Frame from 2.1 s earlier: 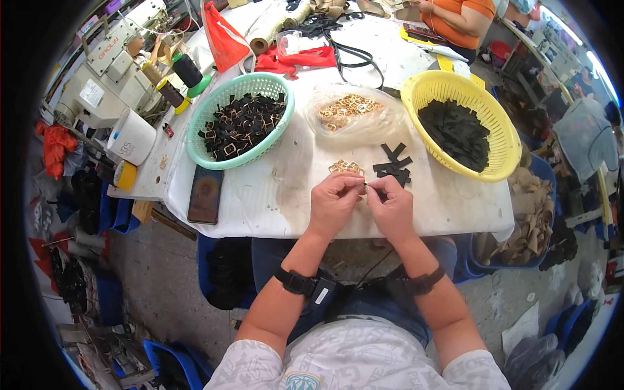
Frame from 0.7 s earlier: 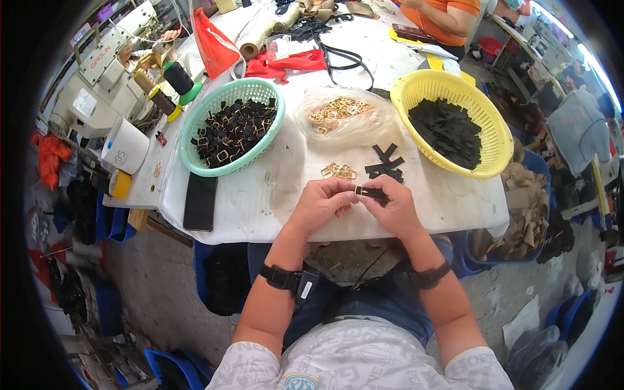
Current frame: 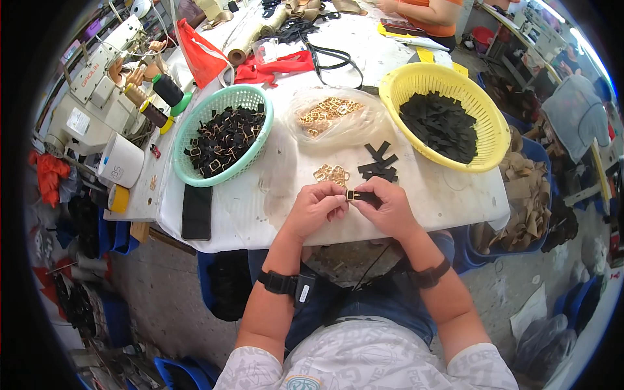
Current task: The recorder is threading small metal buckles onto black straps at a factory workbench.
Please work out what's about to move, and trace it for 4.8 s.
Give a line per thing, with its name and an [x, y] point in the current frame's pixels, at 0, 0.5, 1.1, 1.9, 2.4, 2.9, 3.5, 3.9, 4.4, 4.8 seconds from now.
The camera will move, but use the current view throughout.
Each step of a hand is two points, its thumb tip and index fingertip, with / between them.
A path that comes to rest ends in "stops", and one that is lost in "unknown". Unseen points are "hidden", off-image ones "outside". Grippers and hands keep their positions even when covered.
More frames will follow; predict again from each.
right hand: [357, 203]/[358, 191] [357, 205]/[357, 192] [357, 205]/[358, 193] [356, 208]/[355, 195] [363, 199]/[358, 186] [367, 193]/[360, 190] [376, 183]/[367, 179] [364, 194]/[357, 190] stops

